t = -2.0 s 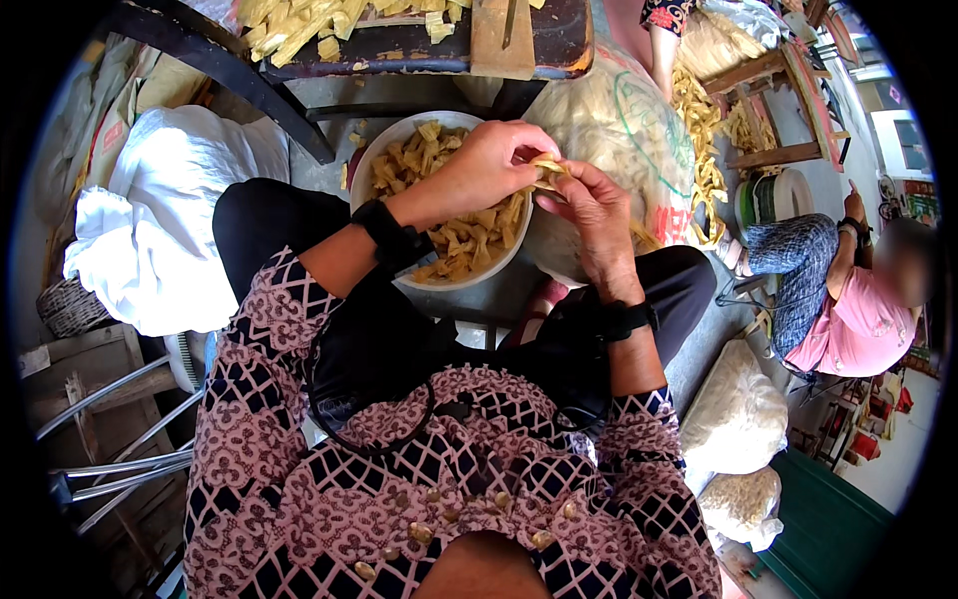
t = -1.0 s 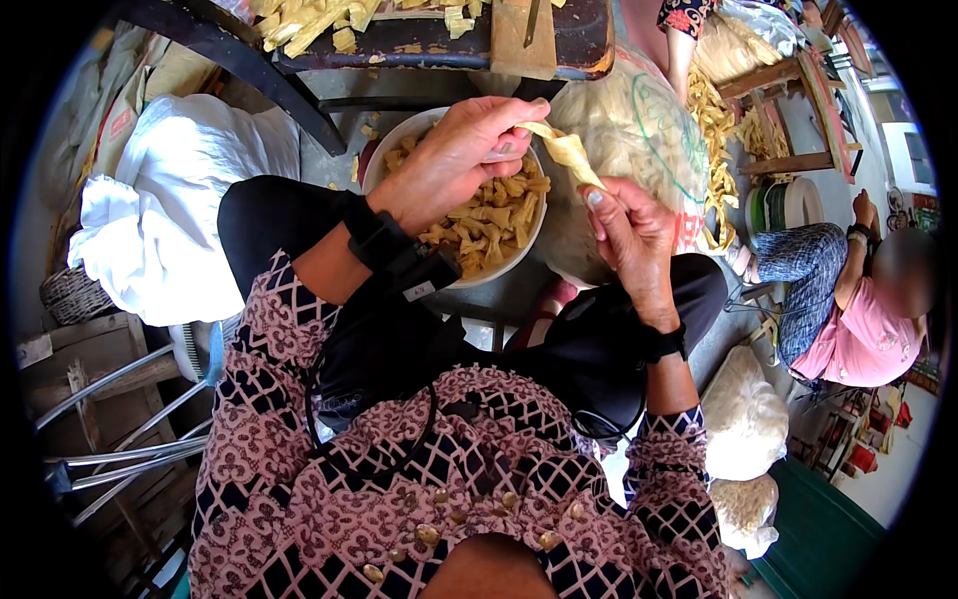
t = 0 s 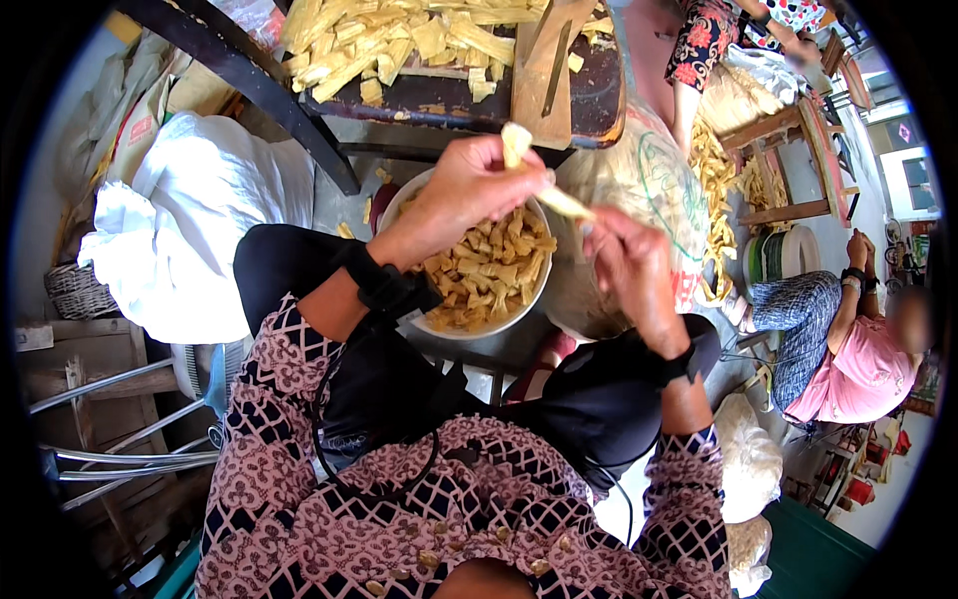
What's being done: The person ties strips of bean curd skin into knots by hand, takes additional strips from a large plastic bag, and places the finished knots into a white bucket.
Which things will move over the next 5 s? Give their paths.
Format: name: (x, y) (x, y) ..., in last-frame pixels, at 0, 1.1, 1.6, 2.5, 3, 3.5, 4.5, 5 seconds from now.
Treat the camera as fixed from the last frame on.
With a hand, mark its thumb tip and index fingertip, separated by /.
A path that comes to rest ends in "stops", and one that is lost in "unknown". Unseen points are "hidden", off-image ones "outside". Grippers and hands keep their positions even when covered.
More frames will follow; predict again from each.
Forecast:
long bean curd skin strip: (563, 202) (568, 88) (589, 199) (571, 231) (560, 239) (558, 225) (561, 257) (568, 236)
left hand: (543, 177)/(547, 176) (560, 142)/(589, 180) (566, 210)/(574, 206) (559, 226)/(566, 218) (545, 223)/(550, 221) (562, 234)/(534, 230) (576, 233)/(568, 241) (547, 184)/(543, 191)
right hand: (587, 224)/(580, 217) (563, 128)/(548, 125) (592, 199)/(581, 214) (575, 231)/(567, 219) (576, 239)/(561, 221) (577, 225)/(554, 220) (566, 253)/(556, 247) (592, 255)/(583, 254)

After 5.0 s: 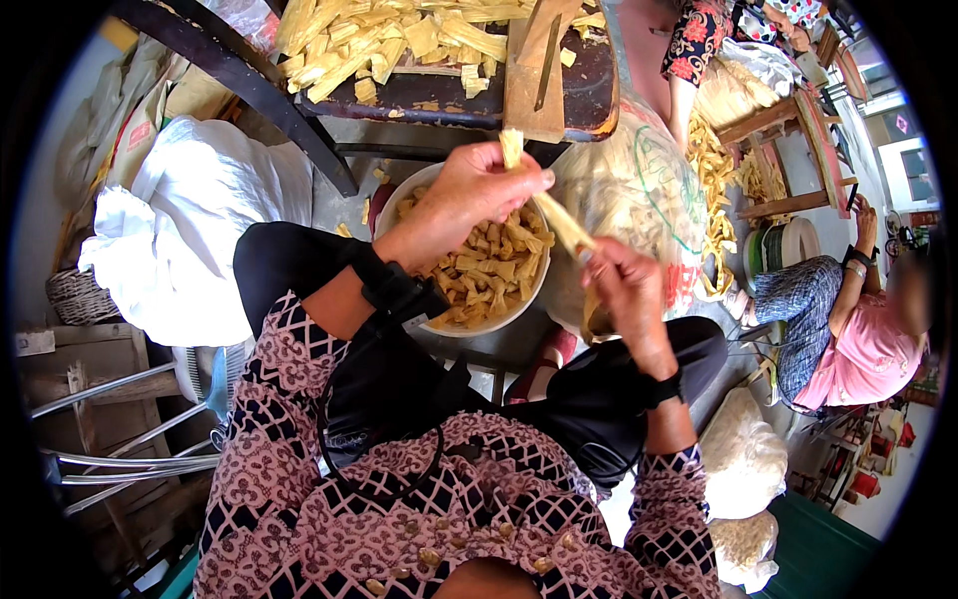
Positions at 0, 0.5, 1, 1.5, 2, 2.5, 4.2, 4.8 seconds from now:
long bean curd skin strip: (566, 228) (572, 79) (596, 181) (592, 176) (587, 215) (570, 262) (571, 212) (564, 238)
left hand: (544, 176)/(539, 183) (524, 52)/(523, 56) (548, 154)/(552, 206) (560, 169)/(578, 180) (553, 227)/(560, 223) (558, 242)/(584, 238) (557, 185)/(523, 214) (580, 226)/(574, 230)
right hand: (591, 247)/(582, 246) (591, 91)/(591, 89) (596, 113)/(581, 121) (592, 179)/(565, 185) (590, 214)/(579, 229) (589, 248)/(567, 257) (574, 234)/(569, 218) (571, 251)/(563, 241)

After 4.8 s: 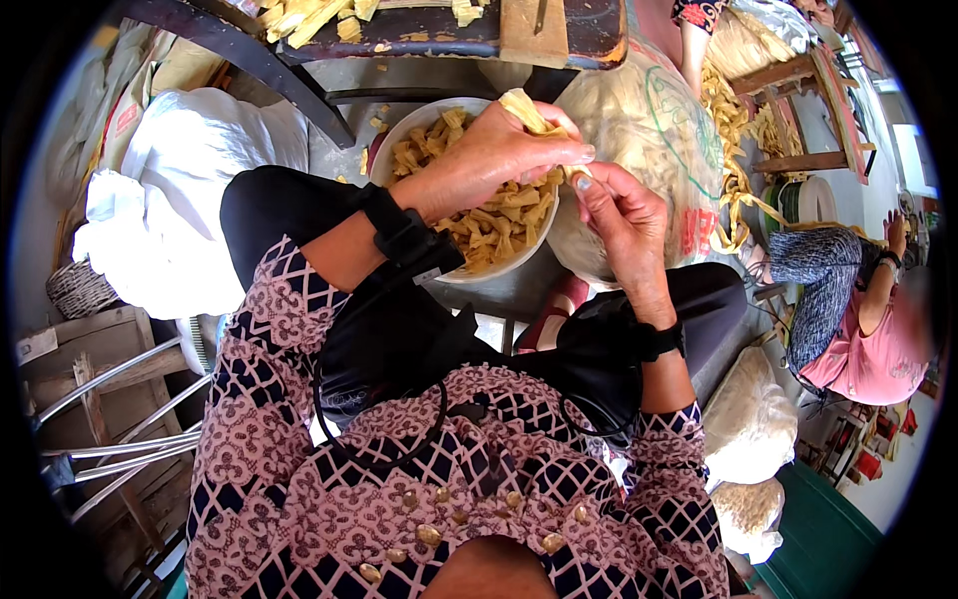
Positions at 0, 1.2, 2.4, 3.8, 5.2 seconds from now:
long bean curd skin strip: (572, 171) (618, 134) (574, 162) (569, 177) (602, 170)
left hand: (589, 155)/(583, 161) (523, 51)/(507, 61) (576, 190)/(575, 201) (543, 168)/(546, 157) (590, 134)/(583, 162)
right hand: (581, 185)/(571, 175) (616, 53)/(611, 66) (583, 152)/(576, 161) (581, 186)/(569, 173) (620, 206)/(603, 200)

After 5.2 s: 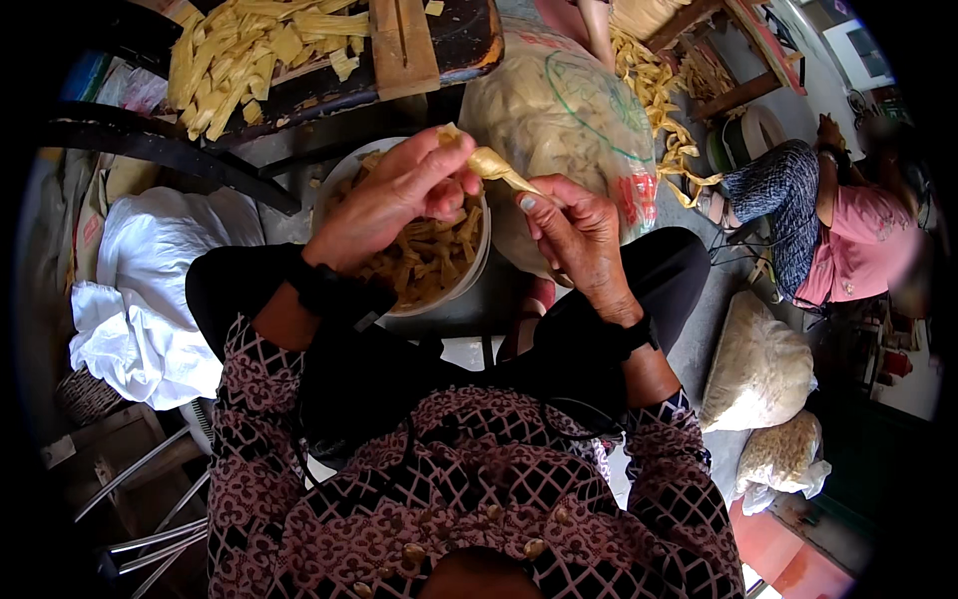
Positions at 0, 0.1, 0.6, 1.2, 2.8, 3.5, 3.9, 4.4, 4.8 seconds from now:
long bean curd skin strip: (500, 171) (496, 184) (490, 126) (541, 143) (498, 187) (483, 176) (485, 185) (481, 163) (512, 174)
left hand: (472, 141)/(479, 169) (490, 161)/(497, 177) (448, 105)/(455, 106) (378, 20)/(382, 24) (477, 173)/(512, 159) (473, 178)/(477, 170) (471, 175)/(475, 168) (480, 164)/(473, 179) (473, 129)/(437, 172)
right hand: (530, 199)/(514, 198) (507, 199)/(494, 199) (521, 143)/(514, 141) (474, 38)/(479, 41) (512, 179)/(499, 201) (486, 192)/(487, 195) (497, 187)/(486, 186) (480, 170)/(494, 170) (546, 202)/(539, 206)

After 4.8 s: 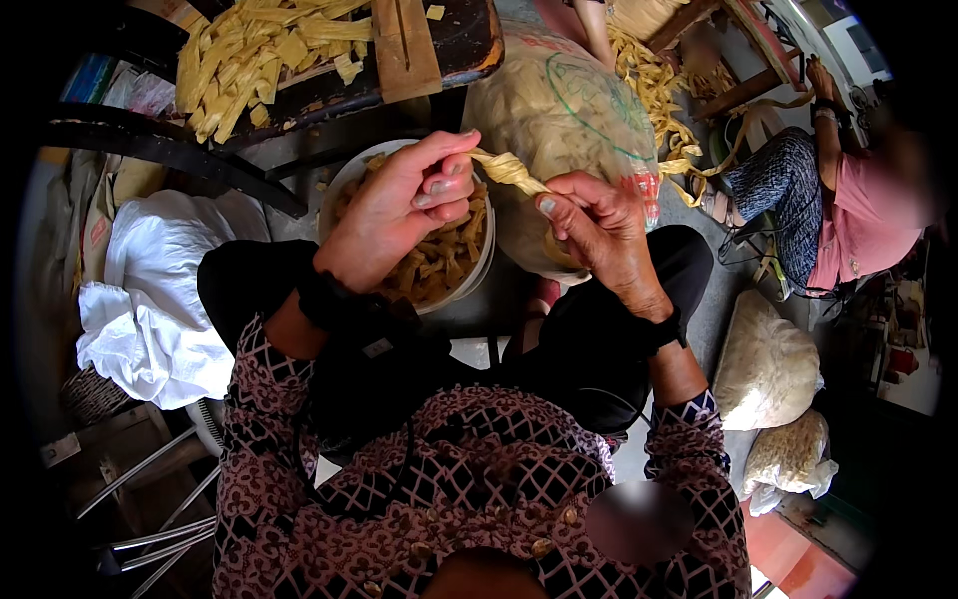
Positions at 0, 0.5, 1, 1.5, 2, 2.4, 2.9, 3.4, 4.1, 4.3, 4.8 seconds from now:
long bean curd skin strip: (512, 172) (481, 170) (530, 114) (537, 157) (454, 72) (530, 136) (512, 172) (493, 170) (485, 188) (503, 179) (494, 164)
left hand: (473, 129)/(438, 171) (472, 150)/(476, 155) (401, 38)/(407, 32) (400, 68)/(397, 73) (442, 107)/(491, 133) (526, 147)/(528, 167) (490, 163)/(512, 152) (477, 165)/(484, 161) (472, 178)/(474, 170) (490, 194)/(489, 185) (474, 141)/(461, 166)
right hand: (546, 199)/(540, 203) (491, 184)/(485, 184) (485, 46)/(479, 38) (489, 57)/(486, 61) (451, 96)/(442, 105) (529, 123)/(516, 123) (529, 163)/(518, 173) (503, 172)/(497, 175) (496, 198)/(486, 189) (505, 184)/(494, 179) (496, 177)/(505, 174)

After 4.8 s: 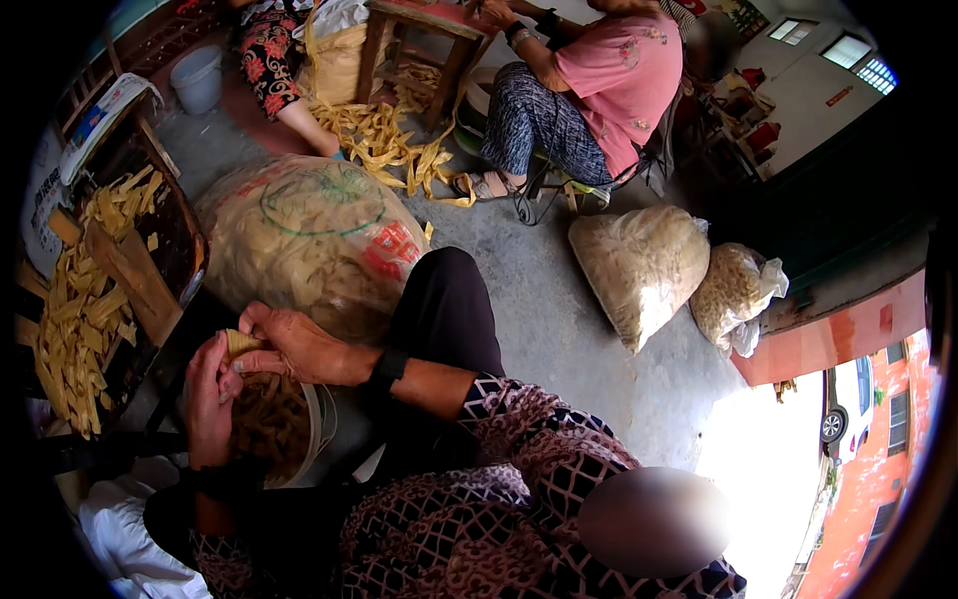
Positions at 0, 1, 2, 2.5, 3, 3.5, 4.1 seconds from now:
long bean curd skin strip: (239, 343) (236, 349) (229, 331) (233, 314) (269, 351) (258, 344) (257, 344)
left hand: (218, 337)/(223, 361) (205, 344)/(212, 343) (166, 321)/(176, 338) (230, 321)/(252, 332) (248, 346)/(249, 325) (251, 347)/(250, 338) (249, 351)/(244, 340)
right hand: (243, 354)/(252, 342) (262, 352)/(257, 350) (182, 262)/(189, 271) (228, 334)/(225, 340) (271, 330)/(275, 344) (262, 337)/(258, 336) (261, 335)/(254, 332)

